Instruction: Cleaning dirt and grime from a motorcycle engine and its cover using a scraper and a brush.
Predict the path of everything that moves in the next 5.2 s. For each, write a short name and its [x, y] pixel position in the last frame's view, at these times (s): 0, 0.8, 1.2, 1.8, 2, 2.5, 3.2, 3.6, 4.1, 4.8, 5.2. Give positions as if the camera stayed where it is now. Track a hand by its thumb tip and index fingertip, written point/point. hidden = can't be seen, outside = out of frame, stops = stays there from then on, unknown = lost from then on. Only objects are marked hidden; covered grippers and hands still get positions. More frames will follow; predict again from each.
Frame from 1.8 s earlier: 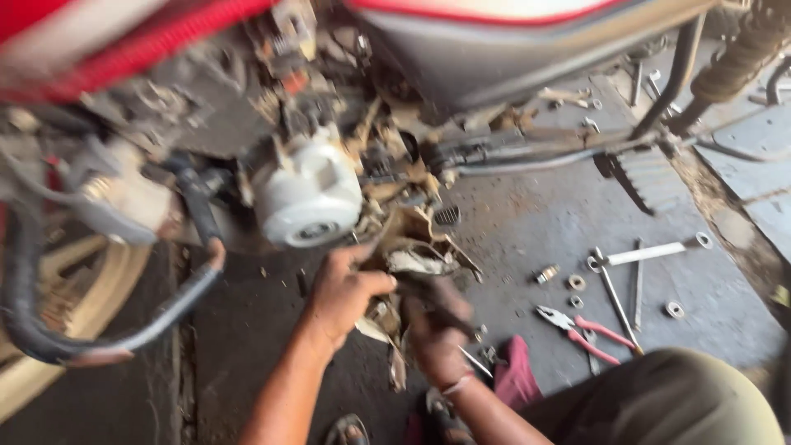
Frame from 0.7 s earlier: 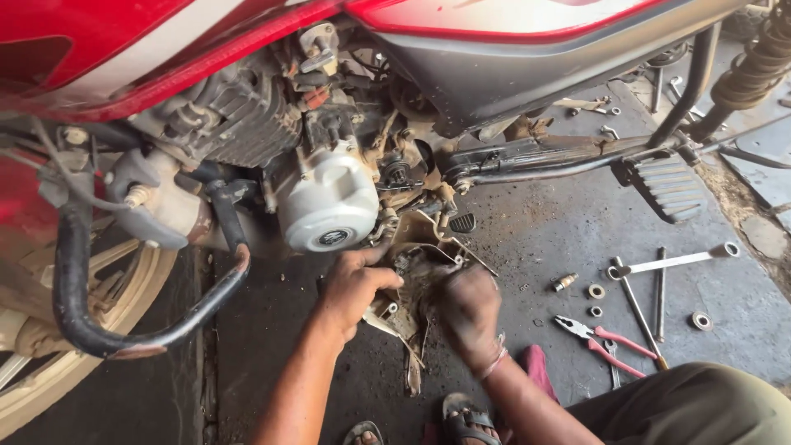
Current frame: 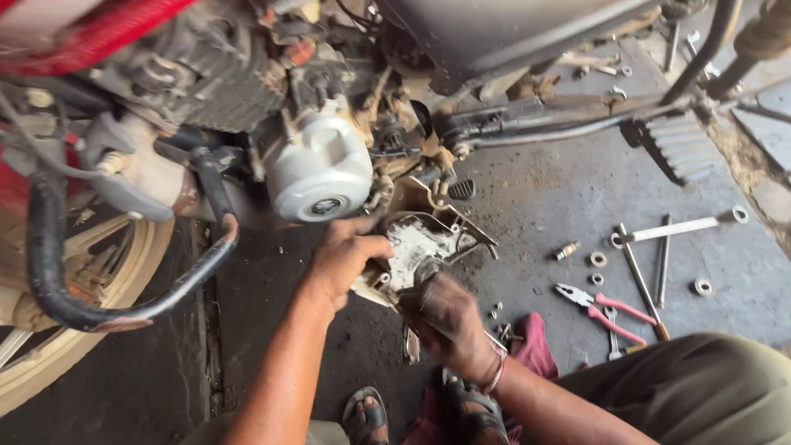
flat metal scraper blade: [426, 319] [457, 311] [452, 325] [460, 304] [463, 306] [453, 313] [454, 306] [462, 315] [456, 331] [451, 344] [463, 340]
left hand: [384, 248]/[398, 221] [389, 252]/[388, 210] [389, 246]/[393, 213] [387, 249]/[383, 206] [391, 254]/[384, 207] [388, 254]/[386, 215] [381, 251]/[390, 227] [380, 253]/[382, 221] [379, 251]/[386, 213] [383, 254]/[387, 224] [382, 250]/[385, 214]
right hand: [469, 266]/[441, 279] [426, 314]/[420, 304] [428, 314]/[421, 297] [432, 293]/[425, 276] [431, 304]/[423, 290] [426, 297]/[418, 280] [428, 299]/[421, 283] [430, 310]/[430, 298] [431, 317]/[430, 305] [433, 318]/[433, 302] [433, 324]/[428, 312]

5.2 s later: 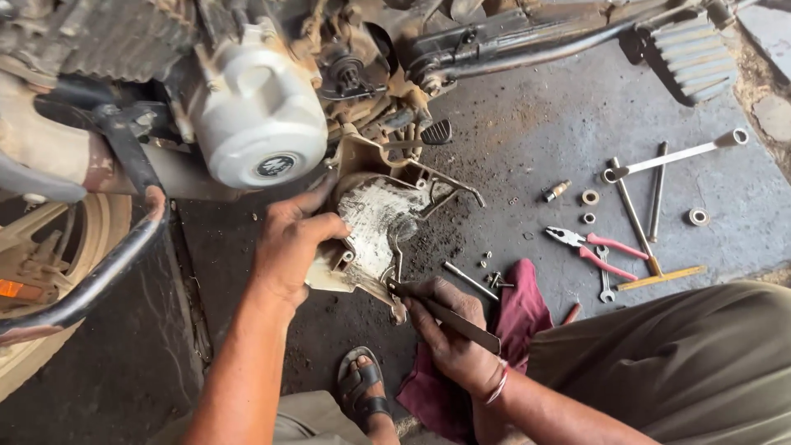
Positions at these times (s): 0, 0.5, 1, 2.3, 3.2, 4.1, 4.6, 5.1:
grimy silver sprocket cover: [377, 216] [376, 223] [368, 219] [374, 214] [374, 221] [381, 225] [397, 151] [400, 217]
flat metal scraper blade: [449, 318] [446, 334] [435, 327] [428, 293] [444, 267] [446, 285] [645, 213] [625, 225]
left hand: [342, 227]/[347, 181] [339, 230]/[349, 187] [330, 225]/[343, 182] [347, 232]/[343, 177] [343, 233]/[348, 177] [351, 243]/[355, 184] [385, 253]/[380, 180] [380, 277]/[376, 207]
right hand: [414, 302]/[408, 290] [418, 312]/[398, 290] [408, 315]/[381, 298] [394, 286]/[390, 275] [396, 284]/[397, 278] [410, 272]/[408, 263] [583, 183]/[581, 180] [571, 200]/[576, 192]

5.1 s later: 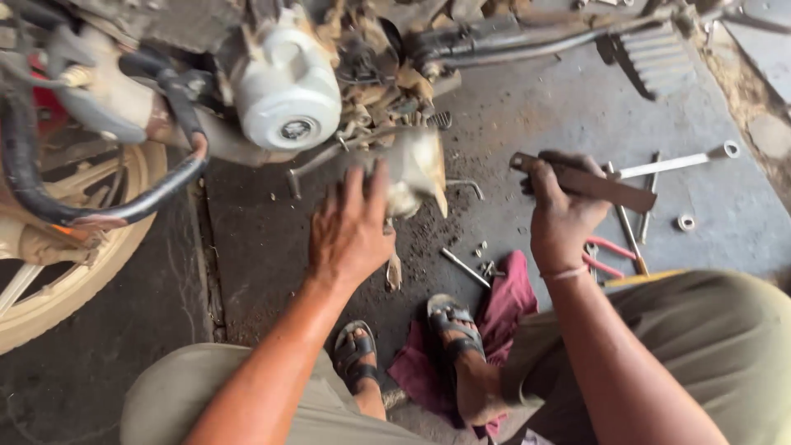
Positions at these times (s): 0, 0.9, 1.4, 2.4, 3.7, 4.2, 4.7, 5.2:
grimy silver sprocket cover: [398, 171] [378, 191] [371, 188] [345, 154] [359, 144] [364, 175] [360, 171] [357, 170]
flat metal scraper blade: [585, 182] [481, 179] [456, 122] [474, 229] [416, 236] [434, 240] [425, 251] [411, 252]
left hand: [380, 223]/[378, 159] [332, 237]/[341, 188] [345, 238]/[345, 161] [346, 161]/[350, 103] [377, 173]/[359, 99] [374, 178]/[373, 141] [369, 171]/[375, 144] [366, 165]/[372, 149]
right hand: [541, 160]/[546, 155] [434, 188]/[436, 198] [423, 147]/[421, 144] [444, 223]/[442, 212] [386, 227]/[390, 213] [407, 235]/[408, 228] [397, 246]/[398, 240] [394, 248]/[398, 240]

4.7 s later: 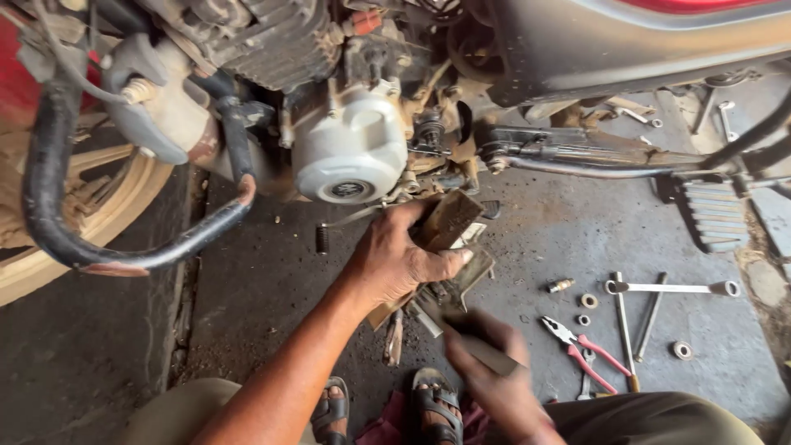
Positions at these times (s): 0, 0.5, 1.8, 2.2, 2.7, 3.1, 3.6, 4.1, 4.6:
grimy silver sprocket cover: [442, 253] [442, 253] [452, 260] [443, 262] [440, 257] [445, 258] [457, 258] [472, 262] [475, 265]
flat metal scraper blade: [476, 346] [466, 348] [480, 365] [462, 346] [449, 345] [457, 339] [482, 333] [496, 348] [492, 374]
left hand: [467, 267]/[455, 223] [469, 262]/[452, 228] [474, 275]/[463, 234] [474, 267]/[458, 228] [472, 268]/[456, 232] [464, 277]/[458, 226] [464, 275]/[452, 237] [472, 283]/[463, 229] [474, 280]/[466, 234]
right hand: [448, 333]/[445, 324] [448, 338]/[451, 328] [451, 337]/[452, 323] [446, 336]/[445, 318] [443, 341]/[436, 316] [442, 326]/[436, 306] [452, 330]/[450, 306] [463, 339]/[462, 325] [456, 349]/[456, 345]

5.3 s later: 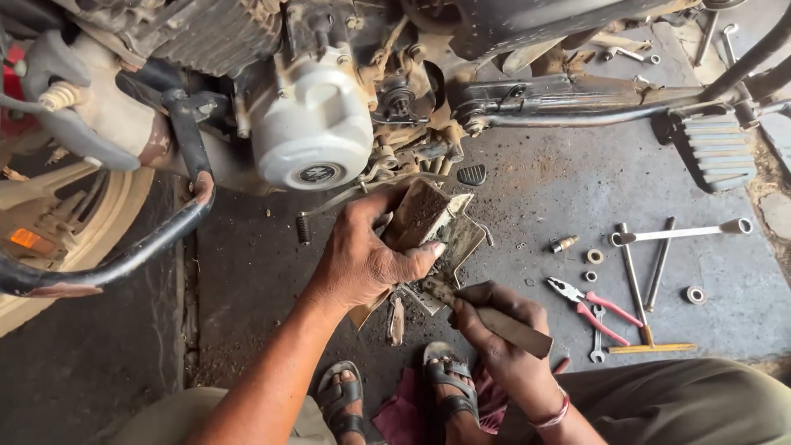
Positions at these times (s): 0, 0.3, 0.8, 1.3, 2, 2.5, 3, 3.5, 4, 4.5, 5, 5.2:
grimy silver sprocket cover: [428, 241] [423, 241] [415, 242] [418, 241] [421, 233] [437, 234] [438, 243] [449, 239] [475, 248] [401, 272] [419, 251] [431, 214]
flat metal scraper blade: [492, 319] [493, 284] [499, 266] [491, 263] [543, 260] [487, 264] [506, 250] [504, 275] [519, 275] [612, 246] [661, 239] [629, 250]
left hand: [439, 255]/[433, 199] [434, 258]/[431, 193] [430, 265]/[425, 188] [437, 267]/[434, 193] [450, 250]/[436, 192] [473, 263]/[457, 221] [465, 277]/[460, 204] [470, 277]/[466, 193] [486, 285]/[485, 194] [440, 313]/[485, 281] [462, 289]/[506, 254] [439, 264]/[415, 194]
right hand: [461, 310]/[457, 306] [466, 285]/[468, 276] [464, 283]/[459, 270] [462, 272]/[459, 265] [514, 259]/[511, 251] [472, 260]/[473, 258] [470, 249]/[470, 246] [473, 263]/[471, 251] [488, 274]/[490, 266] [579, 233]/[585, 229] [614, 235]/[624, 232] [587, 236]/[591, 242]

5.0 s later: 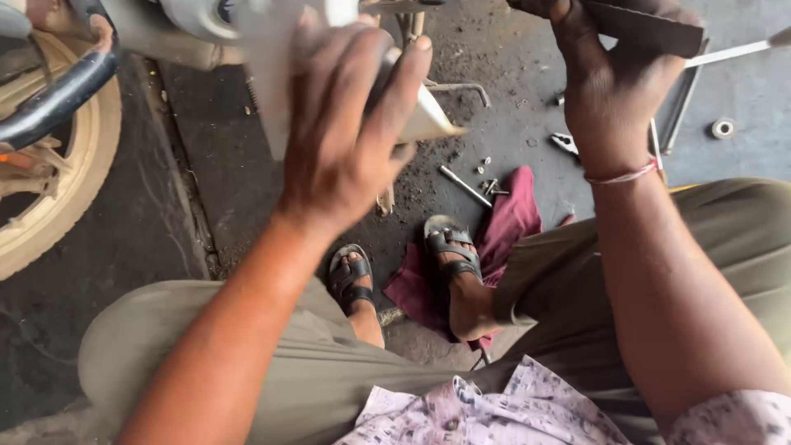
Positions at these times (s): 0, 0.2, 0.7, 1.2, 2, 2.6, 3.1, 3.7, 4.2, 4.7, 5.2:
grimy silver sprocket cover: [346, 80] [322, 8] [325, 45] [321, 66] [324, 71] [327, 74] [343, 74] [346, 71] [365, 87] [349, 80] [331, 72]
flat metal scraper blade: [618, 21] [589, 51] [472, 131] [403, 172] [402, 184] [390, 167] [399, 163] stops
left hand: [415, 131]/[420, 52] [355, 79]/outside [300, 116]/[283, 29] [305, 140]/[290, 71] [296, 150]/[283, 76] [306, 154]/[290, 81] [318, 153]/[305, 87] [323, 148]/[304, 85] [310, 133]/[304, 57] unknown
right hand: [566, 30]/[578, 24] [542, 45]/[549, 53] [444, 129]/[443, 101] [381, 172]/[367, 147] [386, 176]/[359, 141] [358, 161]/[353, 140] [383, 162]/[376, 152] [388, 174]/[388, 159] [373, 180]/[377, 169] [407, 121]/[405, 110] [376, 154]/[363, 138]

